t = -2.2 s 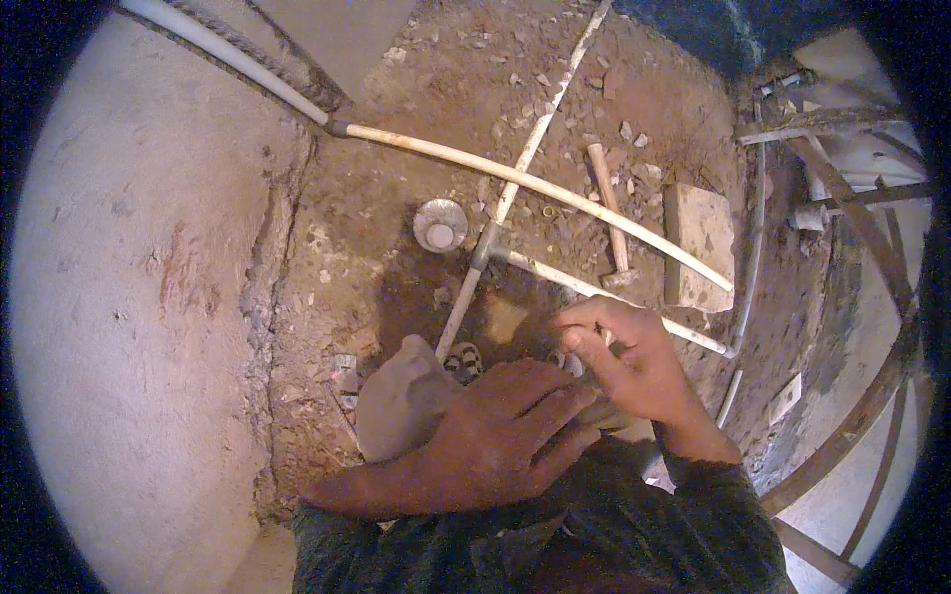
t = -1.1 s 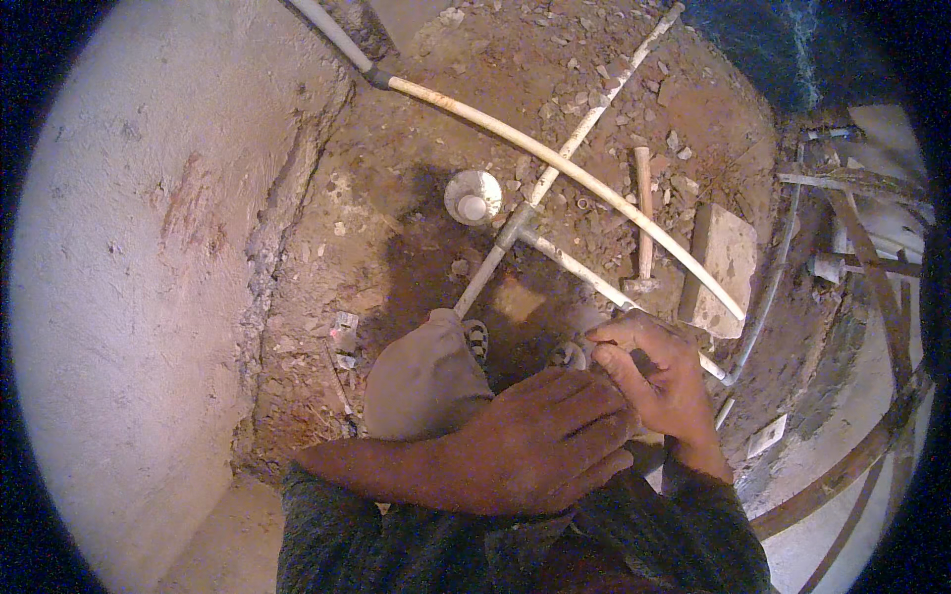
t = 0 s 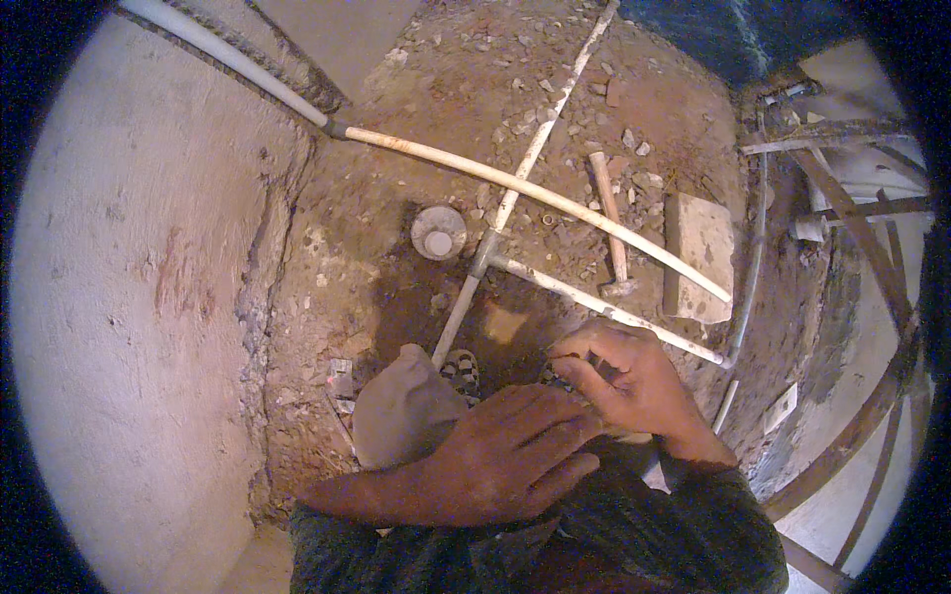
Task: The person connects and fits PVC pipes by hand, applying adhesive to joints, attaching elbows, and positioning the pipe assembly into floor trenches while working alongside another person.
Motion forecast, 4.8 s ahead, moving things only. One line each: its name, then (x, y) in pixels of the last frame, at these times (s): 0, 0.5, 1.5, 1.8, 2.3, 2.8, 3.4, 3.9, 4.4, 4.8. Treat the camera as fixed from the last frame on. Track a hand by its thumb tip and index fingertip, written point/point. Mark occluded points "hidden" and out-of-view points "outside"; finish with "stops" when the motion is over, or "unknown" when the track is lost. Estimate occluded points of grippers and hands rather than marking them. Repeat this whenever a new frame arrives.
left hand: (584, 468)/(596, 427) (584, 467)/(595, 425) (583, 459)/(595, 417) (579, 457)/(591, 417) (573, 457)/(579, 418) (549, 457)/(560, 422) (529, 438)/(533, 404) (535, 441)/(539, 406) (516, 419)/(520, 377) (516, 420)/(522, 379)
right hand: (570, 367)/(562, 356) (570, 370)/(565, 363) (563, 366)/(558, 354) (558, 368)/(554, 353) (560, 360)/(557, 348) (644, 249)/(647, 248) (640, 251)/(647, 239) (633, 247)/(635, 233) stops

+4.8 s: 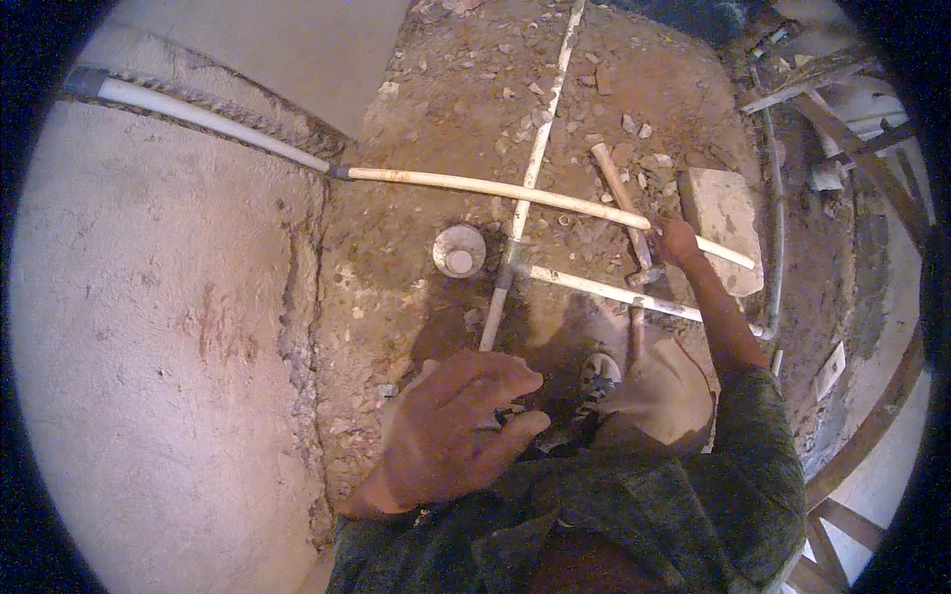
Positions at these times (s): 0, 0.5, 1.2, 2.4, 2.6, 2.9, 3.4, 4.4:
long cream PVC pipe: (559, 200) (560, 200) (568, 197) (671, 216) stops
left hand: (533, 420)/(530, 380) (532, 419)/(528, 382) (538, 408)/(533, 368) (415, 498)/(405, 480) (396, 410)/(381, 386) (368, 333)/(350, 292) outside/(375, 578) unknown
right hand: (651, 232)/(653, 218) (651, 231)/(654, 220) (653, 235)/(659, 224) (714, 555)/(719, 535) (747, 573)/(747, 561) unknown

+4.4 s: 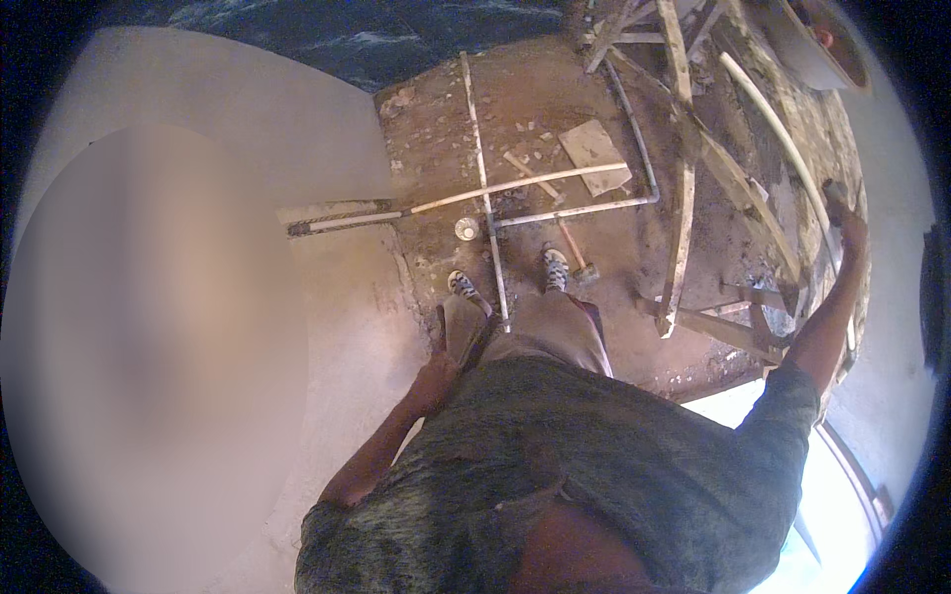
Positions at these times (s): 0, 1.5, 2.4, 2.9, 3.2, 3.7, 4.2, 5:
long cream PVC pipe: (520, 183) (502, 185) (488, 188) stops
gray PVC tee fitting: (835, 196) (529, 209) (529, 209) (529, 209) (530, 210) (530, 212) (522, 214) (484, 190)
orange hacksaw blade: (835, 245) (519, 188) (502, 186) (504, 191) (502, 194) (499, 199) (496, 204) (476, 199)
left hand: (452, 362)/(452, 366) (398, 211)/(397, 208) (456, 200)/(452, 191) (470, 200)/(467, 196) stops
right hand: (839, 199)/(848, 195) (539, 181)/(538, 170) (523, 181)/(524, 175) (520, 192)/(527, 184) (524, 209)/(532, 204) (527, 212)/(529, 206) (512, 208)/(515, 199) (485, 186)/(488, 167)

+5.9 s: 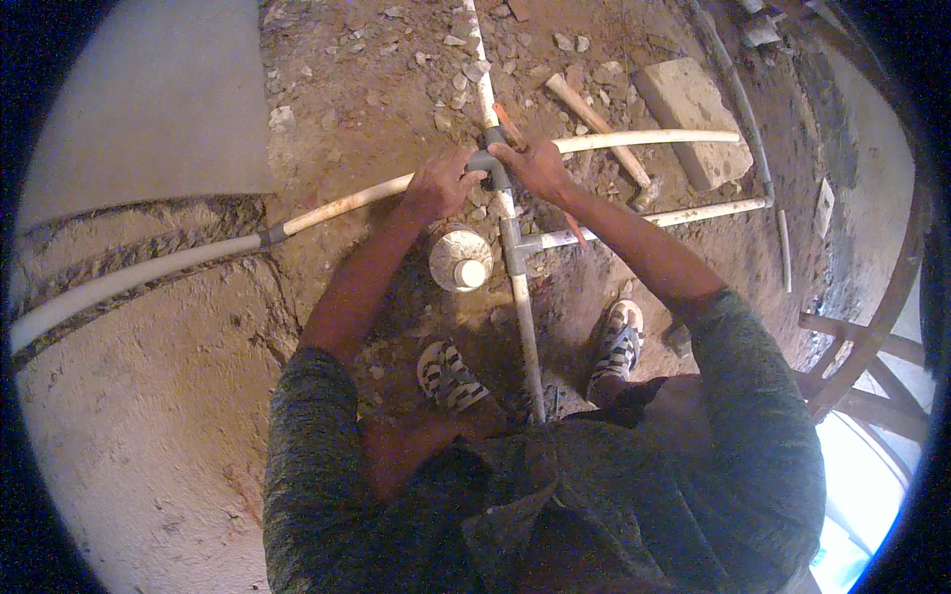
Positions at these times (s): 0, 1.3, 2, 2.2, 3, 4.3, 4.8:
left hand: (481, 178)/(472, 151) (487, 179)/(467, 169) stops
right hand: (489, 149)/(513, 154) (489, 148)/(510, 154) (491, 147)/(507, 130) (495, 148)/(499, 112) (495, 148)/(500, 110) (493, 147)/(502, 117) (494, 147)/(499, 109)

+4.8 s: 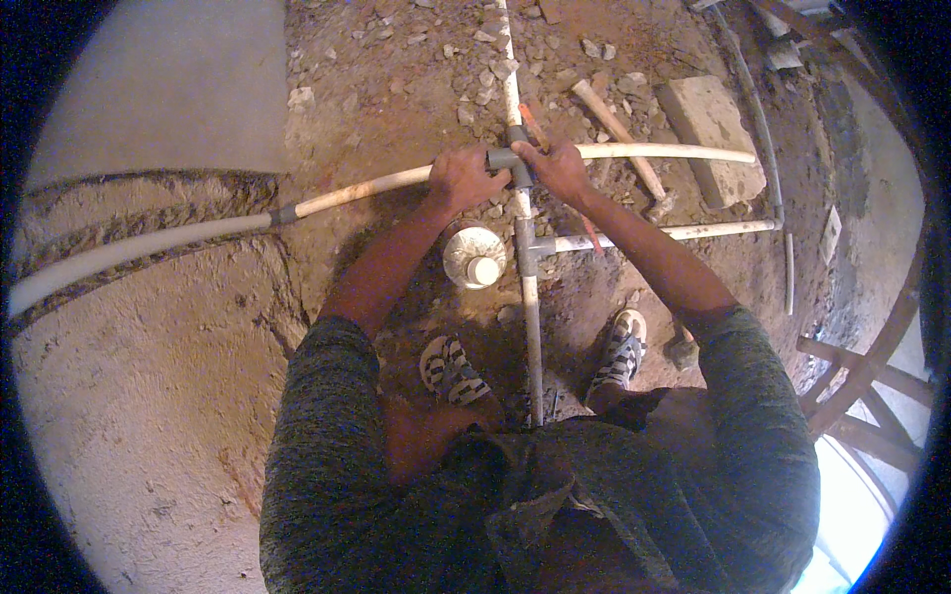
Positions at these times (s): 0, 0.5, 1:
right hand: (517, 147)/(526, 109) (516, 149)/(533, 141) (515, 147)/(522, 121)

